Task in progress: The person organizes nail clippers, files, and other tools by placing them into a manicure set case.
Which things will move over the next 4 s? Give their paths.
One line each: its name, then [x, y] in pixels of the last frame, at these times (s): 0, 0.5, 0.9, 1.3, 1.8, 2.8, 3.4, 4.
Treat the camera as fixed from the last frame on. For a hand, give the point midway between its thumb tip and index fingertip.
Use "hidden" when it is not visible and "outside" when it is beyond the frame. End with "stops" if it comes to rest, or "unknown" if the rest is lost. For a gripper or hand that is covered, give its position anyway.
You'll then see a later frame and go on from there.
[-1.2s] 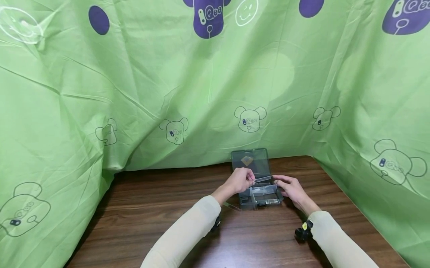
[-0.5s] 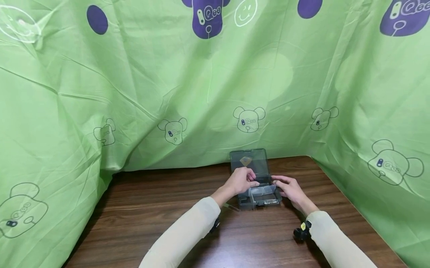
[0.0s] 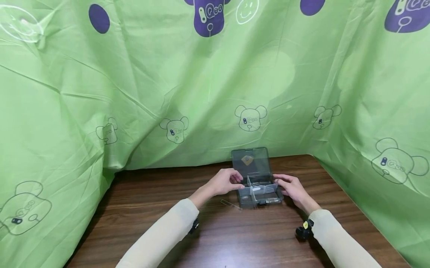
small clear plastic tube: [232, 205] [232, 205] [234, 207] [234, 208] [235, 203] [259, 180] [266, 177] [265, 183]
left hand: [242, 185] [232, 198] [229, 207] [226, 209] [227, 204] [251, 182] [259, 179] [261, 179]

